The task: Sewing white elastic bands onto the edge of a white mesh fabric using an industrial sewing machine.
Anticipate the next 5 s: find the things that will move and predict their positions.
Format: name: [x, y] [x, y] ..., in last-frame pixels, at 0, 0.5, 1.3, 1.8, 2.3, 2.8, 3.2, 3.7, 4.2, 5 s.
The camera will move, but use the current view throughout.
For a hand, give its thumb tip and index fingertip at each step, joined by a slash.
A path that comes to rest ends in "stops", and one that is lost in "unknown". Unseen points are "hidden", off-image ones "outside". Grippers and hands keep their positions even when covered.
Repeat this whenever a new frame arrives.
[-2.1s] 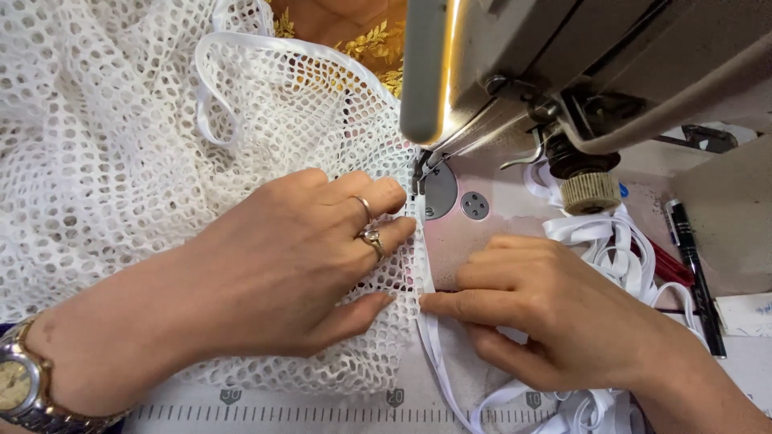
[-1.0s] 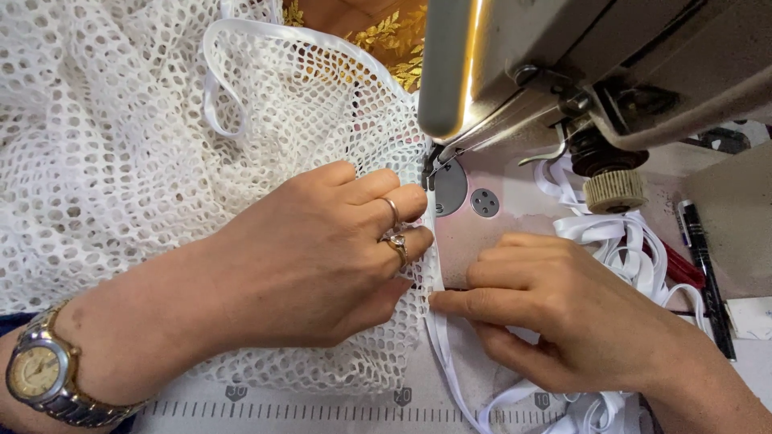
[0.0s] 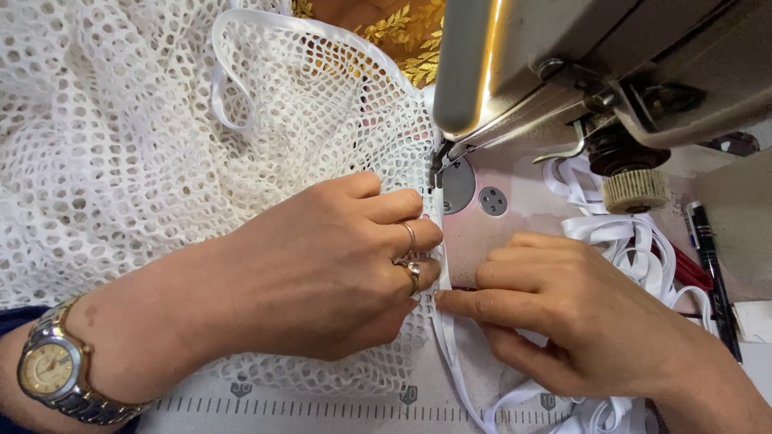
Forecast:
white elastic band: [445, 323] [445, 323] [441, 323] [441, 323] [442, 320] [441, 312] [440, 312] [439, 312] [439, 311] [436, 306]
left hand: [417, 287]/[389, 284] [410, 285]/[367, 271] [406, 322]/[388, 284] [410, 323]/[375, 285] [405, 304]/[377, 292] [396, 306]/[395, 286] [397, 304]/[399, 278] [429, 275]/[368, 290] [396, 298]/[427, 247] [404, 310]/[428, 254]
right hand: [475, 318]/[436, 304] [474, 322]/[432, 304] [475, 321]/[433, 303] [475, 320]/[431, 302] [475, 320]/[436, 304] [485, 276]/[451, 264] [481, 277]/[440, 262] [483, 276]/[436, 260] [477, 277]/[449, 268] [473, 241]/[437, 216]

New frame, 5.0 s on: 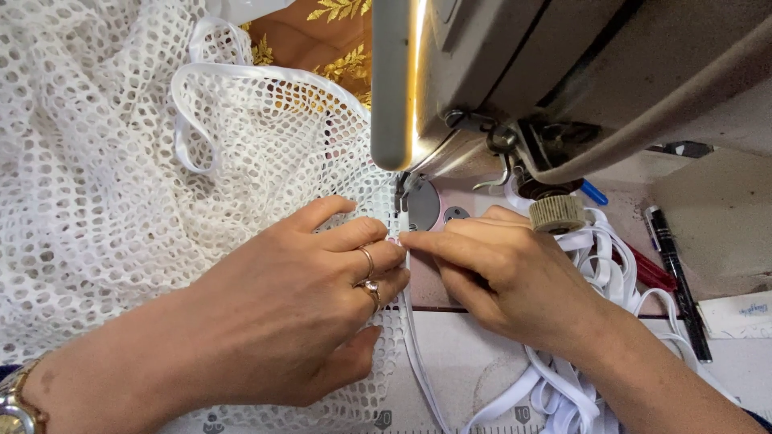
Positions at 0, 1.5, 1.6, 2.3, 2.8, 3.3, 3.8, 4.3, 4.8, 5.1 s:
white elastic band: [408, 328] [419, 326] [418, 326] [423, 329] [429, 334] [409, 340] [412, 339] [402, 339] stops
left hand: [373, 335]/[393, 280] [362, 297]/[378, 255] [361, 297]/[380, 258] [377, 305]/[387, 242] [352, 365]/[328, 347] [387, 312]/[363, 312] [380, 319]/[384, 309] [388, 309]/[382, 306] [394, 368]/[391, 300] [371, 325]/[336, 336]
right hand: [440, 262]/[403, 241] [435, 258]/[406, 235] [435, 260]/[406, 237] [455, 277]/[444, 273] outside/[527, 417] [440, 340]/[460, 347] [463, 305]/[440, 305] [443, 300]/[398, 289] [458, 307]/[410, 298] [449, 306]/[408, 295]

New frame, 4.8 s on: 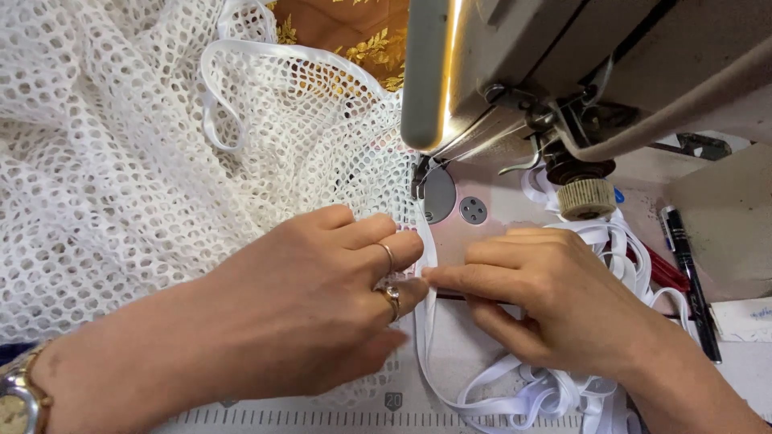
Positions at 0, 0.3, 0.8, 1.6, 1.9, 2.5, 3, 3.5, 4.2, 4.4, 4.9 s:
left hand: [411, 348]/[410, 283] [391, 304]/[356, 314] [370, 282]/[338, 253] [406, 333]/[390, 295] [425, 362]/[381, 282] [423, 352]/[391, 279] [421, 353]/[381, 285] [419, 354]/[394, 273] [414, 346]/[397, 265] [414, 344]/[395, 265] [424, 315]/[404, 254]
right hand: [474, 293]/[427, 282] [466, 292]/[426, 280] [467, 297]/[425, 281] [467, 296]/[430, 283] [466, 299]/[430, 283] [467, 299]/[433, 283] [465, 299]/[431, 280] [472, 272]/[430, 261] [461, 269]/[420, 253] [464, 269]/[421, 252] [460, 278]/[434, 271]

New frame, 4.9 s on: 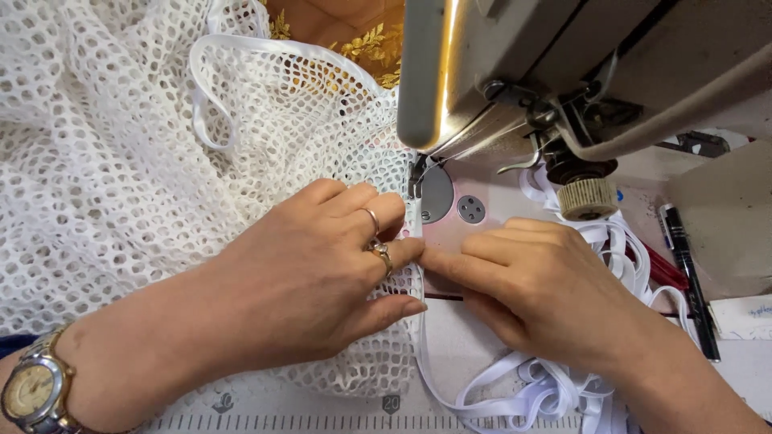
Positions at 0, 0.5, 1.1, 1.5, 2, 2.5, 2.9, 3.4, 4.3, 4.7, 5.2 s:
white elastic band: [420, 323] [421, 327] [421, 317] [422, 316] [423, 320] [424, 318] [424, 315] [426, 314] [433, 314] [436, 316] [444, 318]
left hand: [421, 316]/[401, 255] [417, 325]/[400, 247] [410, 337]/[394, 265] [412, 331]/[407, 260] [409, 318]/[412, 249] [410, 312]/[414, 246] [409, 311]/[409, 243] [410, 299]/[411, 236] [402, 278]/[415, 225] [399, 264]/[417, 221] [407, 277]/[415, 212]
right hand: [458, 279]/[432, 271] [464, 233]/[422, 210] [455, 237]/[420, 216] [457, 234]/[422, 213] [454, 229]/[420, 204] [451, 228]/[422, 203] [454, 227]/[423, 208] [451, 228]/[422, 202] [451, 231]/[424, 203] [450, 235]/[425, 205] [468, 273]/[464, 279]

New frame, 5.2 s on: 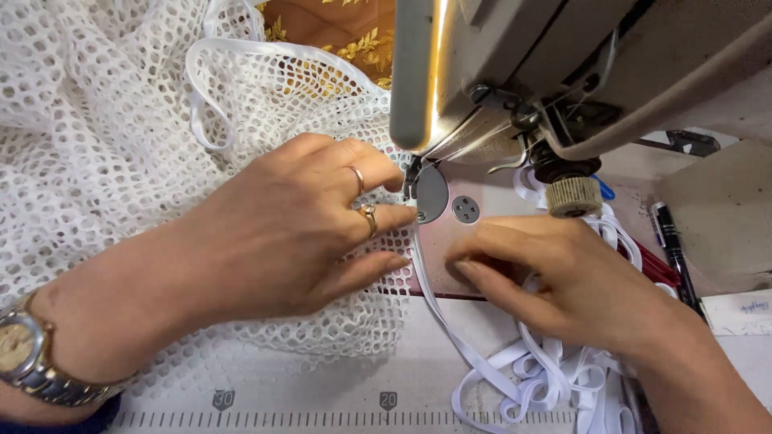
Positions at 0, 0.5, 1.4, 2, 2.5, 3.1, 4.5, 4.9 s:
white elastic band: [439, 315] [444, 320] [429, 323] [412, 323] [409, 320] [415, 316] stops
left hand: [402, 274]/[410, 210] [377, 380]/[395, 336] [422, 352]/[376, 263] [427, 377]/[387, 298] [418, 373]/[379, 287] [340, 367]/[341, 311] [414, 370]/[382, 269] [413, 367]/[384, 272]
right hand: [462, 270]/[459, 276] [474, 380]/[522, 368] [442, 395]/[472, 384] [432, 388]/[450, 383] [457, 285]/[415, 276] [454, 292]/[419, 289] [454, 297]/[424, 293] [459, 297]/[423, 292]

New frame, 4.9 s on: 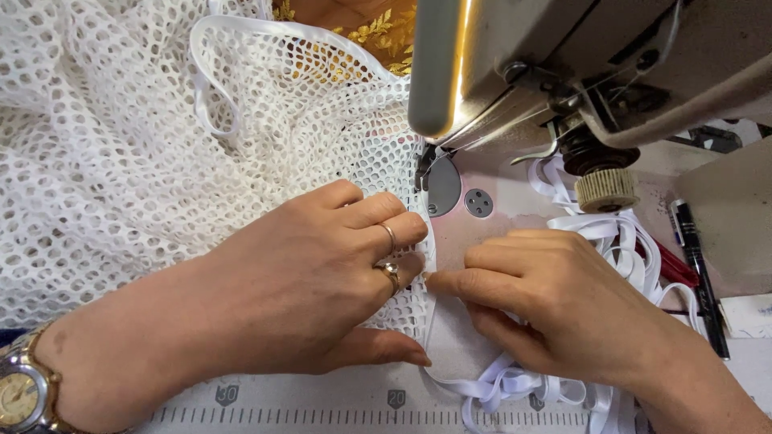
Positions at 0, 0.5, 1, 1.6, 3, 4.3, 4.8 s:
white elastic band: [429, 313] [428, 312] [427, 312] [426, 312] [424, 290] [424, 276] [425, 294]
left hand: [424, 365]/[394, 267] [423, 367]/[407, 263] [420, 372]/[385, 276] [427, 374]/[407, 274] [421, 313]/[384, 237] [419, 297]/[387, 230] [428, 360]/[422, 254]
right hand: [472, 294]/[435, 288] [465, 293]/[438, 289] [477, 279]/[442, 270] [478, 277]/[438, 263] [470, 294]/[422, 262] [460, 290]/[423, 266] [457, 290]/[420, 267]

